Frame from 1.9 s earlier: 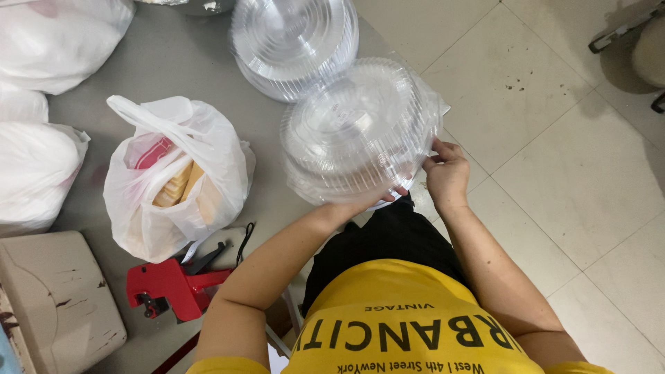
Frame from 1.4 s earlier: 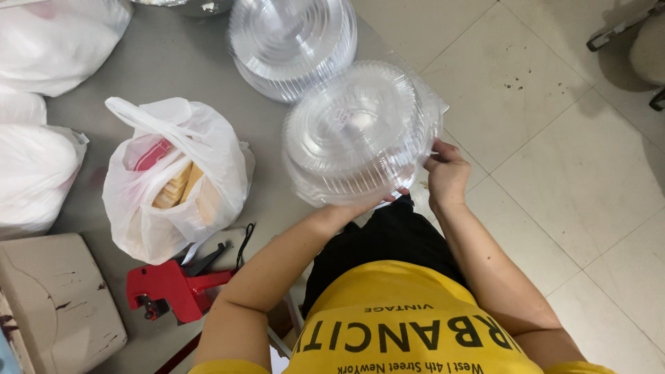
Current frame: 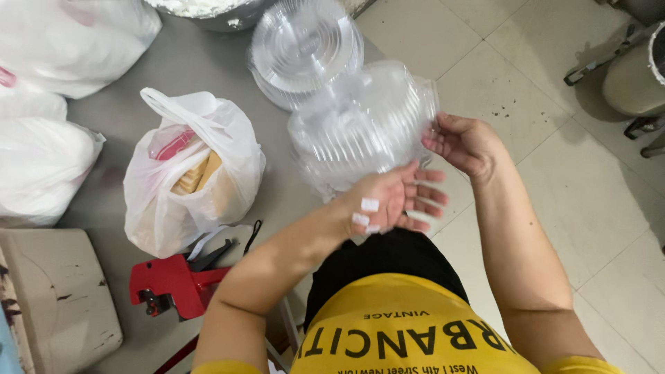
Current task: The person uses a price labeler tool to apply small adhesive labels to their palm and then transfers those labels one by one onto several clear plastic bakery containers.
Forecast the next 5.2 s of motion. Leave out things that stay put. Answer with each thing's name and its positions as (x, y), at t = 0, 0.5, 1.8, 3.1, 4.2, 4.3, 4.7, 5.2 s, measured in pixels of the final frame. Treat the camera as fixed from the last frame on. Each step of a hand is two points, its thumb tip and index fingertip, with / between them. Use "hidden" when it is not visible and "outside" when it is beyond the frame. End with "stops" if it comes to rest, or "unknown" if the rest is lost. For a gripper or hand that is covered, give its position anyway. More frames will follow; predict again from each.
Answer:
stack of clear plastic bakery containers: (362, 130) (363, 138) (373, 151) (370, 141) (367, 137) (366, 133) (366, 135) (382, 137)
left hand: (410, 161)/(440, 182) (376, 135)/(410, 126) (367, 141)/(389, 133) (409, 170)/(427, 179) (400, 160)/(426, 162) (400, 161)/(429, 163) (396, 172)/(415, 163) (386, 144)/(415, 137)
right hand: (443, 116)/(431, 118) (450, 120)/(439, 108) (390, 145)/(387, 143) (426, 162)/(432, 147) (445, 134)/(438, 138) (445, 130)/(438, 133) (441, 115)/(433, 117) (449, 103)/(441, 108)

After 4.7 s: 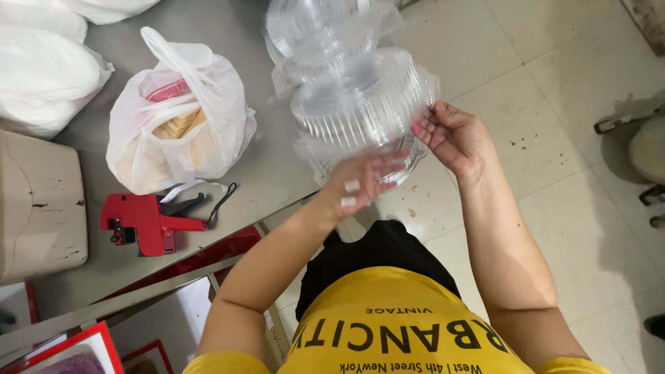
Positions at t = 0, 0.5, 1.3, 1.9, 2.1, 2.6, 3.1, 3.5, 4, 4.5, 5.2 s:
stack of clear plastic bakery containers: (362, 110) (376, 114) (382, 114) (373, 116) (374, 123) (376, 117) (380, 120) (371, 122) (356, 108) (372, 114) (374, 114)
left hand: (381, 152)/(404, 149) (376, 120)/(408, 120) (381, 116)/(408, 112) (371, 119)/(382, 117) (369, 135)/(377, 135) (391, 174)/(407, 169) (400, 161)/(413, 166) (398, 157)/(414, 161) (376, 122)/(404, 130) (374, 153)/(394, 144) (367, 137)/(373, 118)
right hand: (441, 106)/(433, 106) (452, 94)/(442, 98) (392, 180)/(394, 163) (373, 146)/(378, 146) (378, 140)/(389, 136) (432, 155)/(444, 140) (434, 155)/(443, 138) (431, 151)/(437, 148) (440, 125)/(433, 123) (450, 115)/(438, 106) (378, 180)/(379, 180)

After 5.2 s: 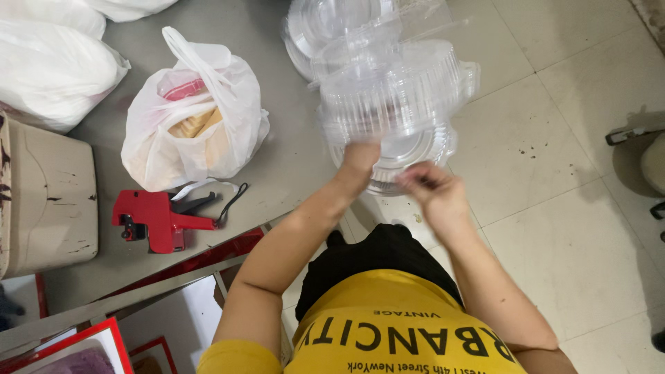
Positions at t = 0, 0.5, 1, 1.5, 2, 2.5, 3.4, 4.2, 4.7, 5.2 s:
stack of clear plastic bakery containers: (395, 109) (394, 110) (390, 115) (388, 116) (391, 110) (399, 109) (399, 113) (410, 118) stops
left hand: (386, 133)/(394, 114) (386, 150)/(393, 139) (381, 161)/(387, 155) (390, 162)/(398, 154) (421, 182)/(430, 164) (412, 138)/(413, 128) (403, 152)/(395, 140) (388, 159)/(405, 147) (388, 158)/(407, 147) (389, 154)/(409, 138)
right hand: (397, 178)/(397, 178) (441, 118)/(452, 109) (446, 152)/(458, 133) (463, 136)/(459, 137) (476, 117)/(470, 109) (416, 172)/(413, 164) (466, 142)/(473, 128) (469, 148)/(475, 133) (470, 152)/(475, 138) (477, 133)/(464, 132)

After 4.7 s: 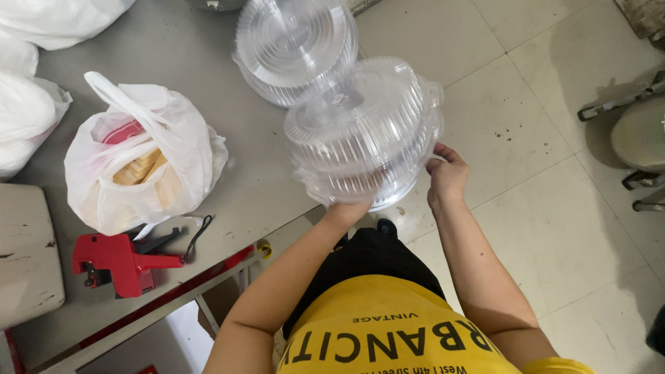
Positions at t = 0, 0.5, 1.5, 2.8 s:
stack of clear plastic bakery containers: (365, 133) (363, 134) (326, 120) (322, 134)
left hand: (350, 173)/(368, 161) (349, 171)/(367, 153) (369, 212)/(360, 140) (334, 192)/(332, 184)
right hand: (428, 161)/(432, 145) (430, 144)/(419, 143) (434, 131)/(414, 126) (400, 155)/(392, 146)

